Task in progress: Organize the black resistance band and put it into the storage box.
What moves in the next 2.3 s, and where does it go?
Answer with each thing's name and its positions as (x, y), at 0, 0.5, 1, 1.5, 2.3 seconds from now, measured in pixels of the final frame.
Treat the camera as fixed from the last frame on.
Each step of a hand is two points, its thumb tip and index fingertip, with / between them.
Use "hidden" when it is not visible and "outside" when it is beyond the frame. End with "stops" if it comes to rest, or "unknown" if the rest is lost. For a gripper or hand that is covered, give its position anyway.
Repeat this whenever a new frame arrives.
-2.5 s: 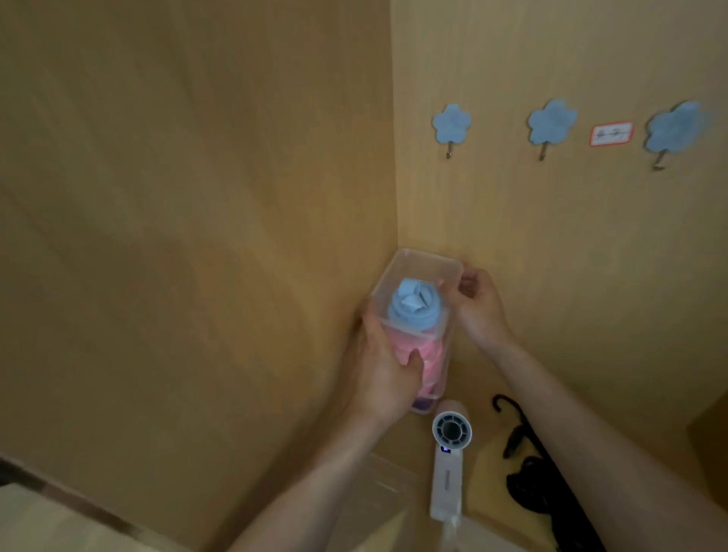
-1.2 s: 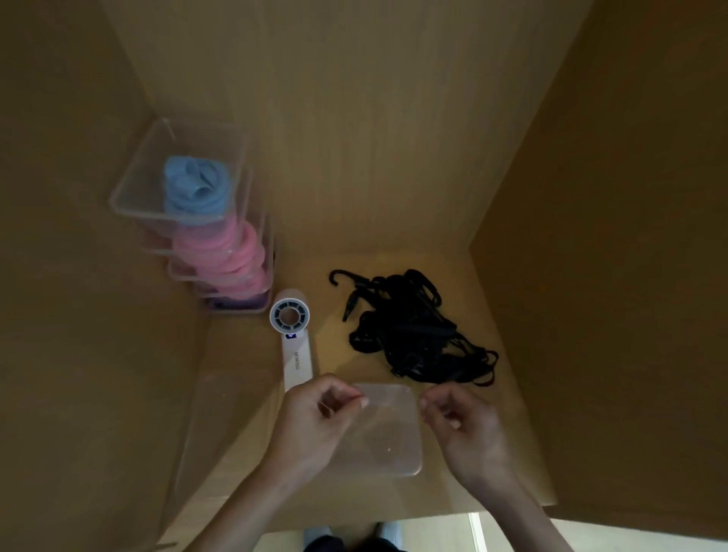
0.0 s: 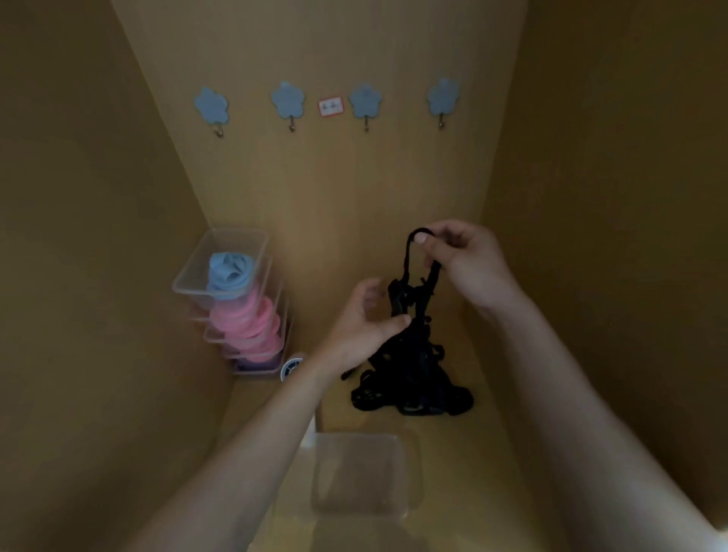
black resistance band with hooks: (412, 319) (450, 272) (462, 202) (462, 185) (475, 123)
left hand: (410, 316)/(388, 284) (403, 216)/(402, 233) (413, 100)/(411, 95) outside outside
right hand: (418, 235)/(415, 240) (450, 113)/(446, 127) (487, 15)/(482, 30) (414, 69)/(411, 100) (453, 107)/(452, 131)

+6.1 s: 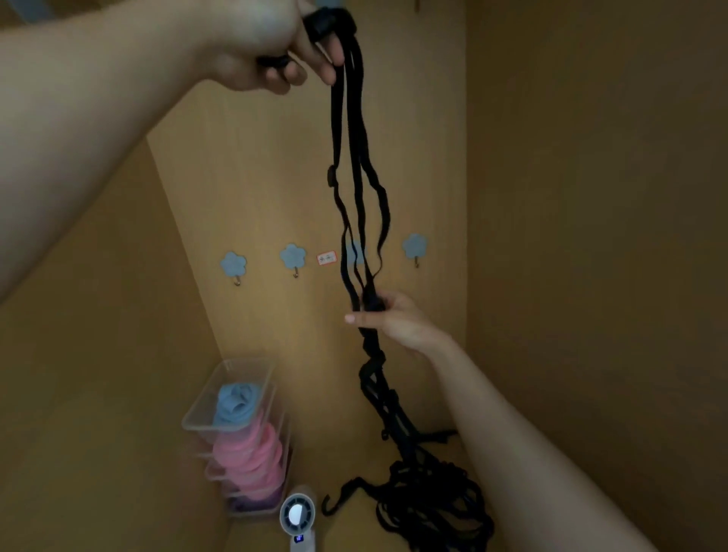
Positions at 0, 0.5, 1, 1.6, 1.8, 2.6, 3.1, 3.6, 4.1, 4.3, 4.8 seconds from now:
black resistance band with hooks: (370, 302) (346, 299) (328, 337) (396, 358) (387, 374) (349, 420) (379, 421) (387, 418) (366, 418) (370, 418) (374, 389)
right hand: (345, 318)/(351, 304) (374, 387)/(384, 383) (391, 331)/(374, 351) (411, 297)/(391, 293) (427, 325)/(425, 322) (347, 402)/(357, 372) (389, 355)/(410, 375) (369, 378)/(380, 366) (351, 372)/(343, 379) (361, 372)/(347, 380) (364, 378)/(352, 379)

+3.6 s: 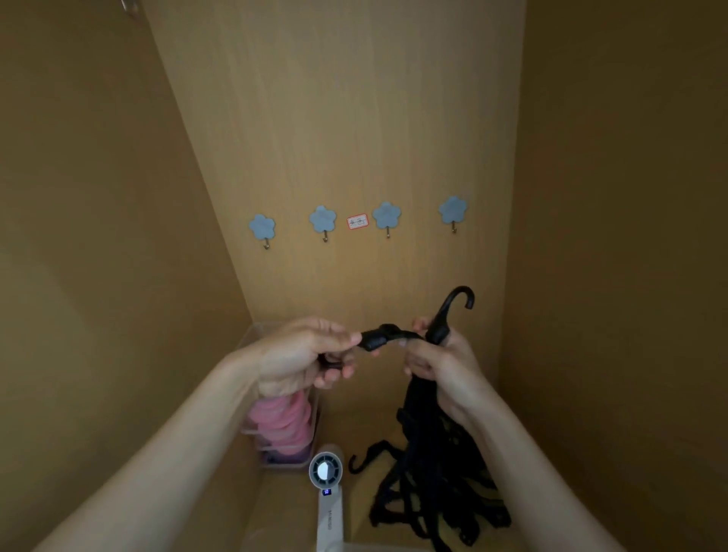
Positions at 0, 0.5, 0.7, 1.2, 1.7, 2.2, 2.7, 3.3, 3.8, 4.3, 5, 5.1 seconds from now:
black resistance band with hooks: (421, 387) (398, 386) (402, 386) (406, 357) (392, 350) (406, 362) (397, 376) (405, 383) (409, 398) (380, 376) (396, 367) (395, 387)
left hand: (360, 343)/(374, 357) (363, 321)/(367, 330) (379, 332)/(377, 337) (392, 360)/(399, 366) (369, 335)/(369, 330) (371, 341)/(376, 338) (348, 334)/(351, 329) (358, 323)/(361, 312) (373, 373)/(386, 373) (358, 369)/(358, 372) (363, 339)/(362, 341) (364, 362)/(369, 359)
right hand: (402, 346)/(414, 335) (383, 339)/(375, 346) (393, 340)/(379, 347) (396, 346)/(384, 346) (393, 353)/(390, 342) (393, 357)/(386, 361) (381, 360)/(373, 361) (391, 382)/(389, 380) (416, 415)/(419, 410) (393, 386)/(388, 365) (411, 396)/(424, 404) (418, 414)/(430, 414)

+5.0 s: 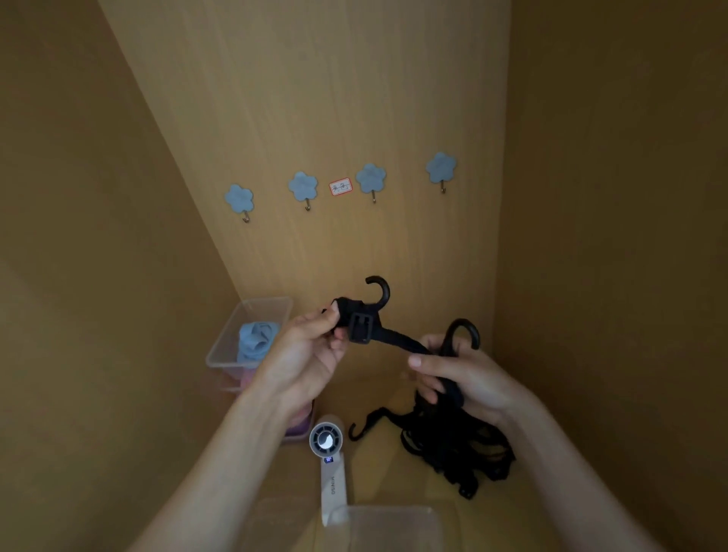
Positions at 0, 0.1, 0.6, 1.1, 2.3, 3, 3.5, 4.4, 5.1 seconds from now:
black resistance band with hooks: (387, 336) (387, 356) (373, 353) (377, 355) (378, 354) (387, 428) (373, 343) (389, 426) (373, 329)
left hand: (350, 309)/(350, 311) (352, 332)/(359, 329) (355, 342)/(359, 345) (340, 324)/(342, 321) (334, 331)/(334, 328) (371, 408)/(375, 408) (348, 333)/(354, 335) (377, 431)/(379, 430) (351, 343)/(348, 329)
right hand: (403, 363)/(417, 371) (411, 381)/(425, 380) (382, 369)/(385, 371) (392, 394)/(394, 390) (393, 393)/(394, 400) (402, 389)/(415, 388) (361, 371)/(360, 368) (436, 308)/(438, 315) (423, 368)/(430, 382)

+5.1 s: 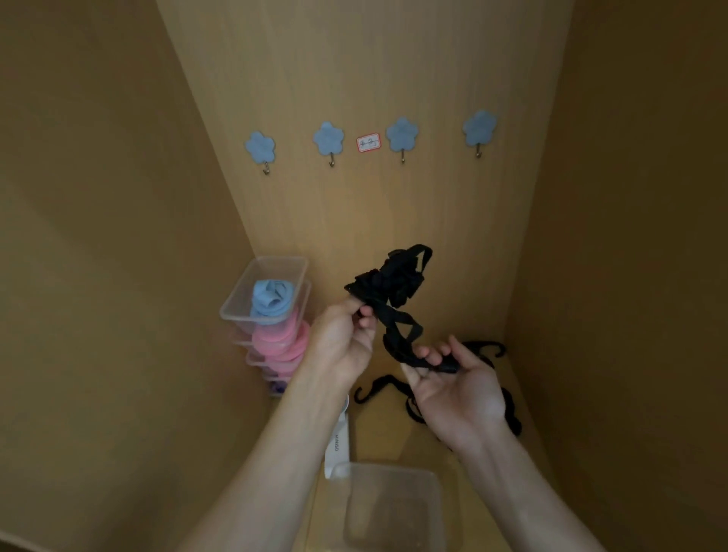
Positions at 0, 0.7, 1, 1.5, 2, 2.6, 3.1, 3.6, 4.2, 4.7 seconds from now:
black resistance band with hooks: (394, 294) (391, 376) (378, 354) (397, 350) (386, 435) (368, 489) (367, 508) (362, 509) (355, 507) (354, 503)
left hand: (369, 307)/(368, 292) (376, 366)/(377, 365) (360, 346)/(361, 345) (373, 360)/(372, 352) (360, 446)/(361, 436) (347, 481)/(346, 483) (346, 510)/(348, 502) (358, 505)/(346, 482) (341, 509)/(351, 479) (345, 507)/(350, 476)
right hand: (442, 337)/(449, 352) (407, 301)/(408, 326) (383, 375)/(388, 362) (433, 358)/(420, 350) (413, 447)/(423, 407) (391, 503)/(386, 469) (393, 508)/(384, 486) (386, 506)/(379, 484) (376, 494)/(368, 482) (371, 487)/(371, 473)

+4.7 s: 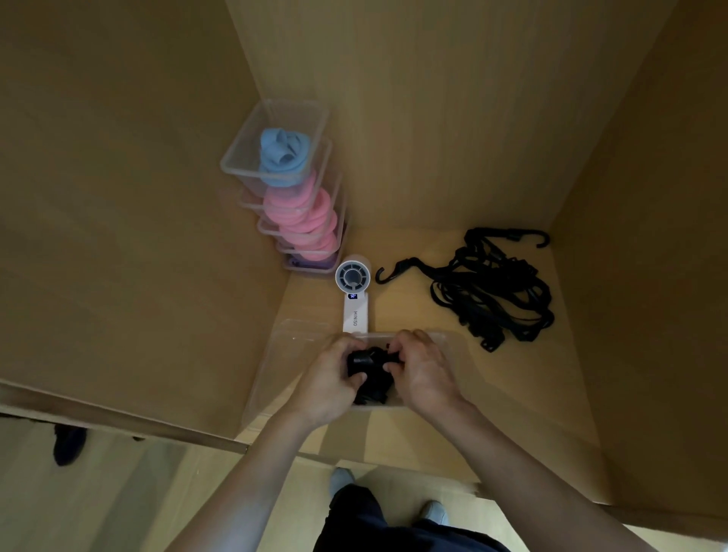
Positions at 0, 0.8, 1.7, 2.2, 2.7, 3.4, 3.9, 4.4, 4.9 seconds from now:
clear plastic storage box: (394, 370) (401, 368) (420, 359) (420, 359) (420, 359) (420, 359) (420, 359) hidden hidden
second black resistance band with hooks: (490, 288) (490, 288) (495, 283) (520, 260) (532, 263) (525, 256) (555, 238) (593, 87) outside
left hand: (362, 375)/(369, 350) (381, 368)/(388, 346) (408, 288)/(425, 285) (458, 276)/(464, 229) (466, 289)/(468, 287) (482, 135)/(465, 147) outside outside outside
right hand: (388, 361)/(389, 349) (464, 325)/(454, 318) (544, 235)/(527, 236) (567, 136)/(542, 155) (628, 122)/(600, 128) (568, 237)/(551, 241) (534, 13)/outside (551, 34)/(565, 61) outside

